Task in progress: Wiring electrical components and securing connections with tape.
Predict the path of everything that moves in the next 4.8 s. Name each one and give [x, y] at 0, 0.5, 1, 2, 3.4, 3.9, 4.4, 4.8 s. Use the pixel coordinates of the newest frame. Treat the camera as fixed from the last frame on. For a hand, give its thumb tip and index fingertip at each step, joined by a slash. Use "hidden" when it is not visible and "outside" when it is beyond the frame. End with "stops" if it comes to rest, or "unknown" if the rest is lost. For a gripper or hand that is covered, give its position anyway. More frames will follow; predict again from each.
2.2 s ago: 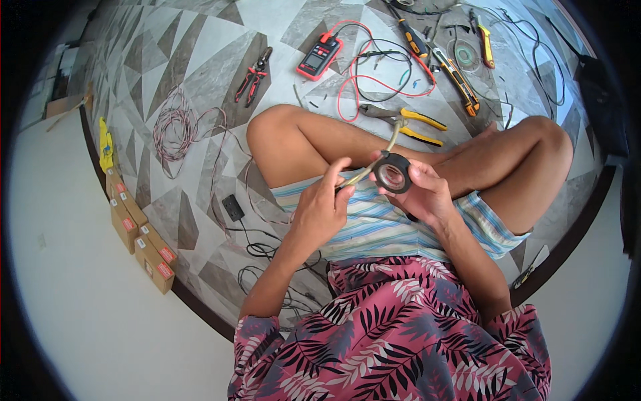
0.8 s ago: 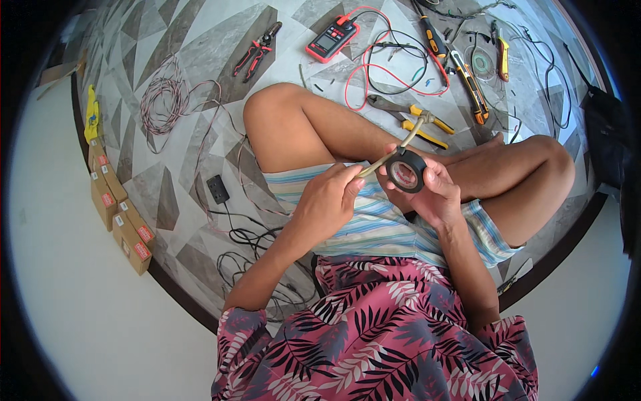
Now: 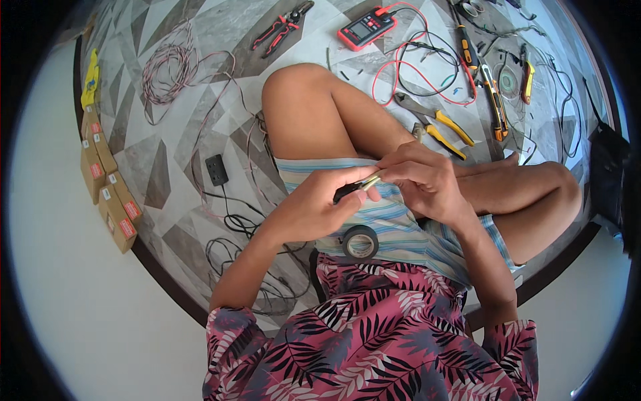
black electrical tape roll: [360, 243] [360, 243] [360, 243] [360, 243] [379, 171] [379, 184] stops
beige cable spliced to twisted wires: [371, 181] [381, 190] [374, 184] [432, 144] [394, 169] [389, 168] [388, 165] [388, 161]
left hand: [367, 190]/[374, 169] [366, 188]/[373, 184] [375, 194]/[380, 178] [374, 182]/[385, 126] [372, 180]/[372, 140] [368, 182]/[366, 162] [367, 181]/[365, 172] [368, 170]/[370, 165]
right hand: [395, 179]/[386, 174] [393, 196]/[393, 186] [392, 188]/[391, 181] [386, 182]/[384, 169] [379, 188]/[367, 175] [376, 203]/[367, 191] [379, 205]/[370, 193] [376, 203]/[374, 163]

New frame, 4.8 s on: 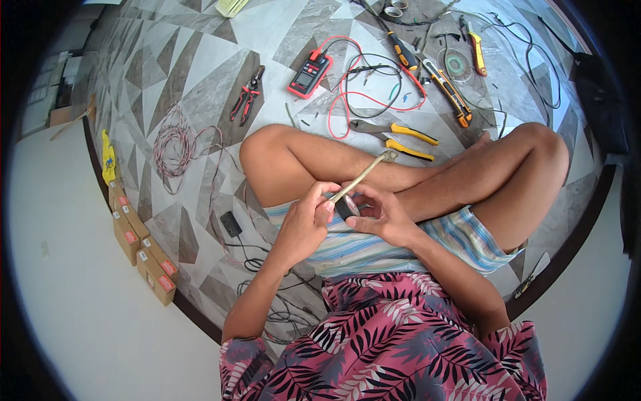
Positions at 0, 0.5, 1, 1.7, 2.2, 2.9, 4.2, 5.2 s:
black electrical tape roll: [347, 207] [346, 211] [340, 200] [348, 207] [350, 206] [343, 186] [349, 203] [369, 177]
beige cable spliced to twisted wires: [349, 187] [349, 187] [328, 200] [345, 197] [347, 196] [345, 195] [338, 194] [347, 184]
left hand: [331, 199]/[335, 195] [329, 197]/[333, 190] [332, 196]/[333, 193] [334, 205]/[338, 188] [350, 206]/[342, 190] [336, 203]/[335, 191] [352, 200]/[349, 190] [374, 204]/[353, 171]
right hand: [348, 225]/[342, 191] [343, 231]/[337, 206] [359, 224]/[350, 192] [352, 200]/[351, 192] [359, 197]/[351, 190] [357, 198]/[347, 187] [359, 188]/[349, 182] [372, 186]/[365, 183]

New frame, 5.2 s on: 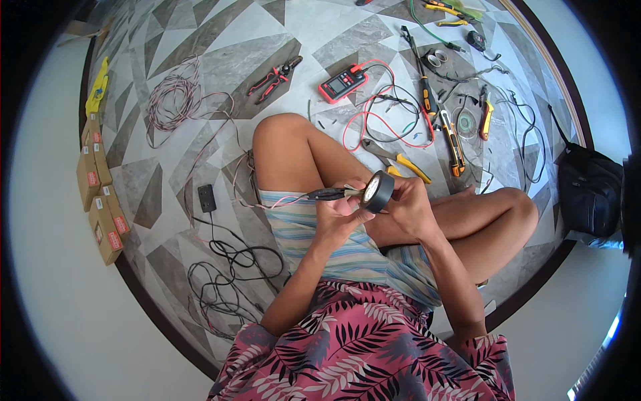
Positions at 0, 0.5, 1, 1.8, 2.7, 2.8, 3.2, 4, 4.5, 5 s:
black electrical tape roll: [377, 191] [378, 187] [362, 171] [378, 170] [386, 162] [386, 162] [398, 166] [378, 194] [372, 198] [384, 203]
beige cable spliced to twisted wires: [351, 192] [353, 190] [350, 186] [375, 185] [383, 181] [383, 182] [397, 181] [394, 178] [384, 182] [371, 175]
left hand: [373, 216]/[361, 183] [378, 216]/[379, 176] [375, 173]/[358, 159] [376, 193]/[374, 170] [387, 188]/[386, 176] [387, 188]/[386, 176] [399, 187]/[397, 157] [402, 191]/[400, 173] [389, 191]/[386, 176] [377, 202]/[376, 179]
right hand: [373, 201]/[368, 196] [369, 201]/[364, 195] [372, 200]/[371, 196] [393, 193]/[390, 190] [394, 182]/[396, 184] [395, 181]/[399, 185] [410, 183]/[413, 188] [407, 182]/[410, 182] [394, 186]/[392, 182] [385, 177]/[383, 173]

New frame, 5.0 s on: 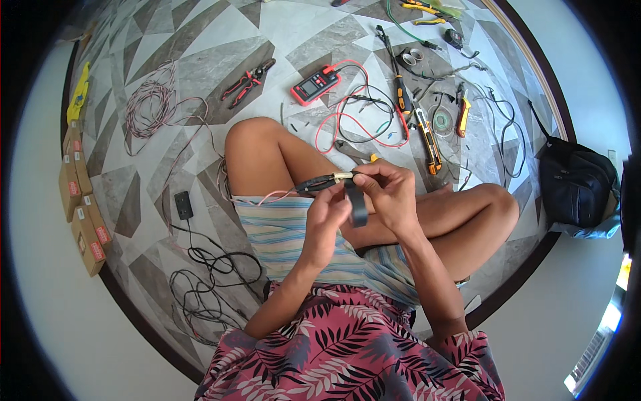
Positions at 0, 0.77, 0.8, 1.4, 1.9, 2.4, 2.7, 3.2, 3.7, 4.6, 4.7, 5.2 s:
black electrical tape roll: [357, 205] [378, 179] [376, 173] [369, 153] [364, 167] [358, 169] [371, 154] [362, 147] stops
beige cable spliced to twisted wires: [343, 176] [348, 177] [349, 175] [357, 176] [360, 186] [357, 176] [362, 166] [355, 162] [356, 162] [360, 171] stops
left hand: [349, 203]/[348, 181] [360, 195]/[358, 176] [361, 191]/[356, 171] [371, 172]/[349, 133] [369, 187]/[383, 153] [368, 184]/[366, 156] [354, 188]/[346, 168] [350, 167]/[354, 158] [346, 172]/[353, 161] [352, 171]/[355, 163] [351, 167]/[352, 158] [356, 169]/[355, 161]
right hand: [358, 178]/[355, 174] [367, 186]/[362, 180] [366, 185]/[362, 181] [372, 182]/[370, 182] [373, 190]/[372, 197] [372, 175]/[367, 188] [376, 168]/[371, 183] [365, 163]/[361, 179] [363, 169]/[364, 184] [372, 176]/[369, 186] [372, 168]/[368, 183] [372, 168]/[370, 180]

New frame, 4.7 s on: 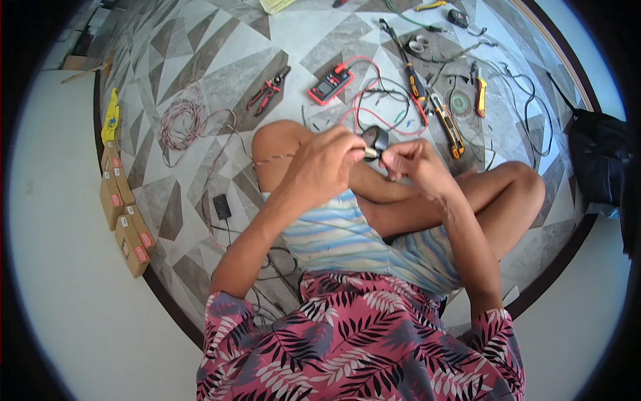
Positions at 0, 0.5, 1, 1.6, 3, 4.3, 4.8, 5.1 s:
black electrical tape roll: [374, 140] [373, 136] [375, 135] [378, 144] [365, 165] [367, 181] [371, 178] [364, 147]
beige cable spliced to twisted wires: [371, 153] [372, 153] [370, 158] [378, 167] [370, 164] [348, 173] [346, 177] [348, 171]
left hand: [360, 153]/[361, 145] [364, 155]/[365, 148] [366, 163]/[359, 161] [384, 183]/[381, 115] [378, 169]/[375, 156] [366, 213]/[369, 178] [360, 193]/[352, 166] [363, 170]/[345, 146]
right hand: [382, 153]/[382, 168] [381, 153]/[383, 165] [378, 160]/[386, 171] [386, 166]/[390, 176] [379, 167]/[378, 165] [381, 174]/[376, 170] [373, 185]/[364, 176] [372, 180]/[367, 173]

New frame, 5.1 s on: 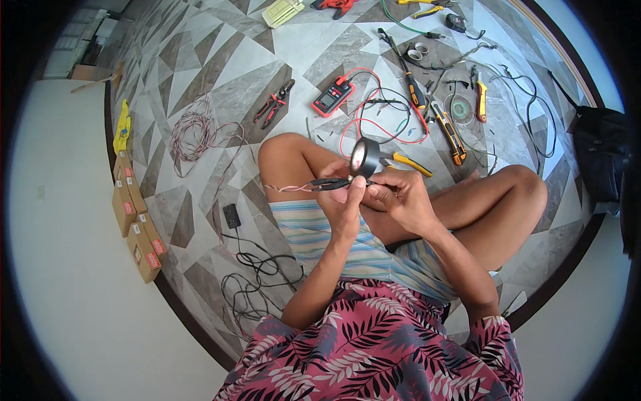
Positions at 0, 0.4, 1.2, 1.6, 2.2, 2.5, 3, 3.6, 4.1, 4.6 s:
black electrical tape roll: [365, 158] [365, 160] [363, 165] [372, 171] [365, 173] [361, 182] [358, 181] [354, 182] [353, 198] [353, 202]
beige cable spliced to twisted wires: [350, 181] [359, 184] [366, 181] [368, 176] [354, 188] [355, 188] [358, 189] [372, 187] [366, 188] [359, 181]
left hand: [363, 180]/[346, 157] [363, 194]/[366, 149] [378, 194]/[377, 173] [365, 195]/[361, 174] [345, 198]/[347, 184] [351, 194]/[350, 181] [356, 185]/[346, 202] [353, 186]/[344, 201] [349, 197]/[360, 183] [342, 190]/[338, 190]
right hand: [372, 190]/[368, 184] [378, 185]/[377, 194] [377, 183]/[373, 195] [378, 178]/[380, 189] [371, 192]/[376, 194] [373, 190]/[377, 193] [369, 190]/[376, 193] [352, 199]/[349, 192] [349, 203]/[352, 195] [343, 214]/[342, 195]

